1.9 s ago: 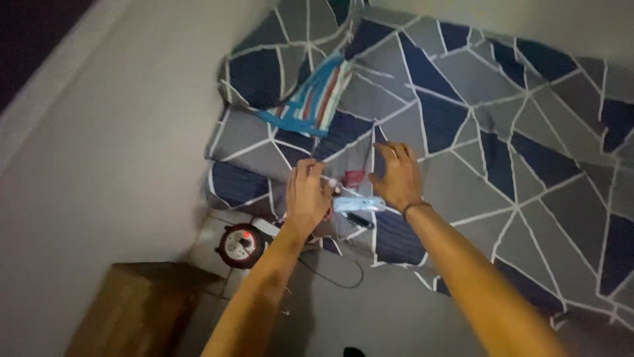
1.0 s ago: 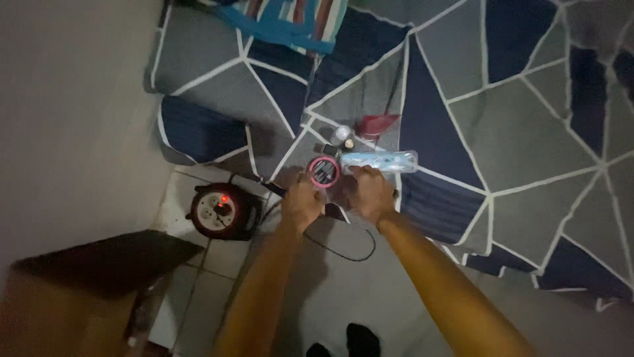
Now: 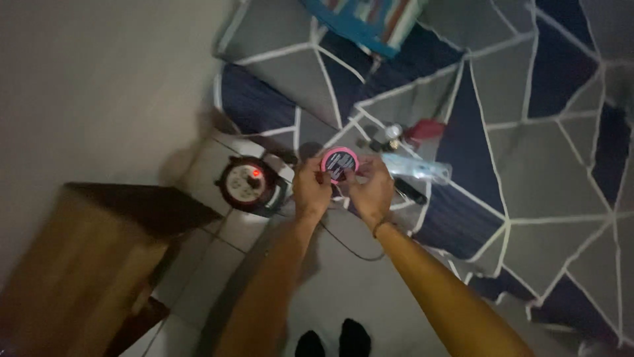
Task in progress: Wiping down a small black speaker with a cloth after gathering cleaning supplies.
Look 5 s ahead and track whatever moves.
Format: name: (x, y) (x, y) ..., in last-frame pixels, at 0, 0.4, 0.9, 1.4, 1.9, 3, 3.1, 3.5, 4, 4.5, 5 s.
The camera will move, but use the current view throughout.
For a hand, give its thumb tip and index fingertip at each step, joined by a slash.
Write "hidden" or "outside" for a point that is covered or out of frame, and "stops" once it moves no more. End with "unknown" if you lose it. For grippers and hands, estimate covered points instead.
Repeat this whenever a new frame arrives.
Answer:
round pink jar with dark label: (339, 166) (207, 166) outside outside outside outside stops
small black hairbrush: (409, 190) (409, 190) (409, 190) (409, 190) (409, 190) (409, 190) (409, 190) (409, 190) (409, 190) (408, 224) (408, 232)
left hand: (326, 172)/(324, 162) (205, 183)/(186, 159) outside outside (47, 342)/(16, 346) (269, 280)/(257, 233) (308, 277)/(301, 232) (390, 258)/(390, 226) (392, 246)/(397, 227) (392, 232)/(389, 216) (386, 228)/(387, 217)
right hand: (347, 172)/(359, 160) (228, 171)/(242, 145) outside outside outside (325, 248)/(334, 185) (364, 241)/(381, 185) (450, 249)/(465, 213) (408, 249)/(427, 221) (405, 237)/(409, 217) (398, 241)/(410, 224)

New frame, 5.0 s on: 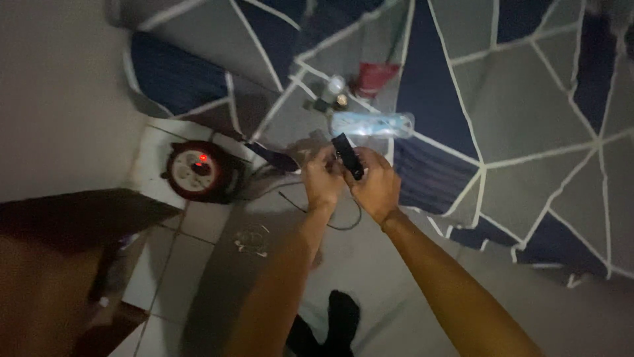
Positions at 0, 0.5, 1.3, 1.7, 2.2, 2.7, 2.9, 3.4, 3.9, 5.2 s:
small black hairbrush: (348, 157) (132, 144) outside outside outside outside stops
long clear case with blue contents: (372, 125) (372, 125) (372, 125) (372, 125) (372, 125) (372, 125) (372, 125) (372, 125) (372, 125) (376, 144)
left hand: (335, 162)/(334, 150) (131, 160)/(67, 113) outside outside outside outside outside outside (296, 204)/(278, 164) (356, 175)/(367, 138)
right hand: (344, 171)/(355, 152) (154, 179)/(167, 123) outside outside outside outside outside (23, 268)/outside (426, 174)/(448, 117) (390, 161)/(390, 131)

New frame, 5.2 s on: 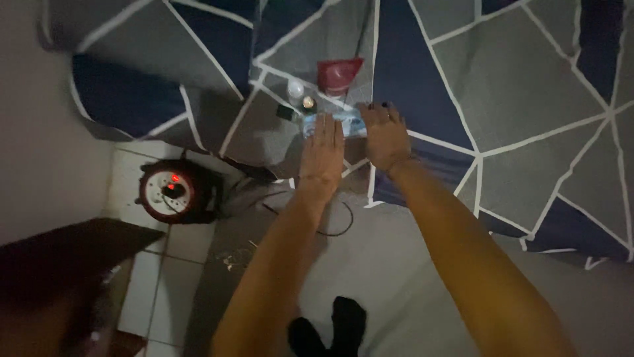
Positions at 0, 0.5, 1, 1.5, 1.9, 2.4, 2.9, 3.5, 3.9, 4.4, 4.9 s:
long clear case with blue contents: (349, 123) (354, 145) (252, 162) outside outside outside outside stops
left hand: (332, 163)/(338, 118) (330, 158)/(332, 129) (224, 180)/(212, 144) outside outside outside outside unknown
right hand: (369, 141)/(364, 105) (368, 165)/(365, 130) (283, 186)/(251, 126) outside outside outside outside unknown

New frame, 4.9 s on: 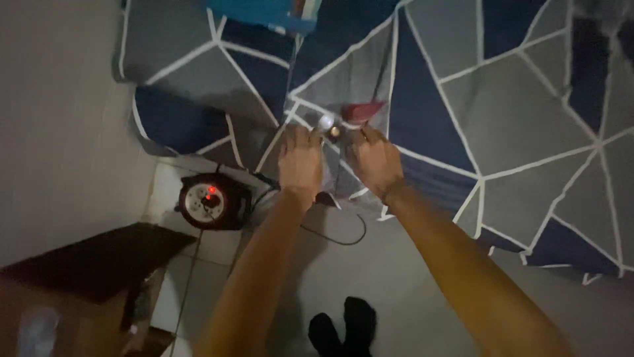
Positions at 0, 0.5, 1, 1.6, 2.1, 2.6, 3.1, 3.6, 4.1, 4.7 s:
small bottle with gold cap: (334, 132) (332, 125) (325, 150) outside outside outside outside outside stops
left hand: (315, 152)/(315, 131) (322, 157)/(324, 134) (313, 177)/(310, 139) outside outside outside outside outside outside (243, 247)/(230, 198)
right hand: (348, 155)/(354, 133) (342, 132)/(335, 121) (316, 163)/(321, 144) outside outside outside outside outside outside (330, 152)/(322, 101)

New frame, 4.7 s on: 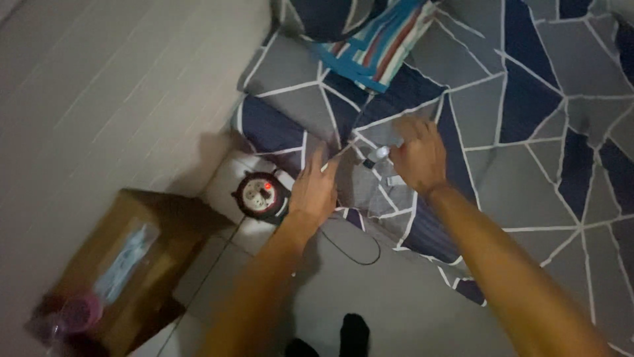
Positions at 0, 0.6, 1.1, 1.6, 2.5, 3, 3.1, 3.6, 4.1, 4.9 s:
small bottle with square black cap: (369, 164) (369, 164) (365, 164) (355, 162) (150, 213) (73, 280) (67, 282) (49, 303) (49, 310) (48, 327)
left hand: (331, 187)/(334, 158) (354, 187)/(355, 167) (352, 173)/(359, 153) (344, 167)/(348, 154) (156, 220)/(144, 209) (68, 290)/(46, 281) (63, 299)/(41, 290) (61, 306)/(32, 298) (51, 293)/(13, 274) (326, 184)/(329, 152)
right hand: (392, 150)/(397, 122) (387, 178)/(391, 164) (368, 177)/(369, 168) (360, 174)/(361, 161) (169, 217)/(158, 200) (127, 259)/(129, 249) (114, 263)/(118, 253) (87, 290)/(73, 282) (98, 271)/(60, 249) (390, 169)/(395, 133)

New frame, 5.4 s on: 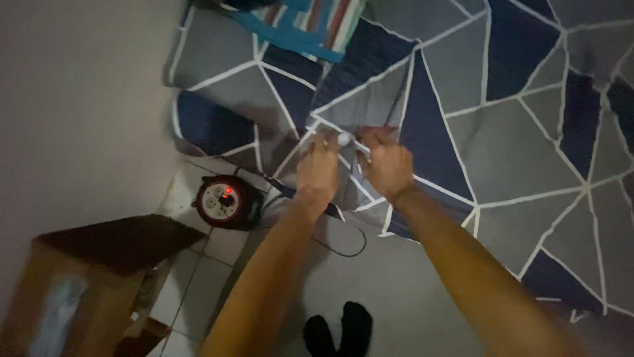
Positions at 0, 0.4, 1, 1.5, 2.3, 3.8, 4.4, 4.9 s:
clear spray bottle with white top: (344, 141) (341, 142) (339, 144) (189, 145) outside outside outside hidden
left hand: (328, 165)/(332, 135) (338, 141)/(338, 128) (327, 161)/(332, 136) (195, 169)/(182, 155) outside outside (307, 158)/(309, 114) (376, 142)/(382, 117)
right hand: (360, 154)/(361, 134) (351, 140)/(351, 120) (341, 154)/(340, 135) (170, 179)/(179, 153) outside (33, 270)/outside (357, 154)/(392, 63) (407, 133)/(412, 101)

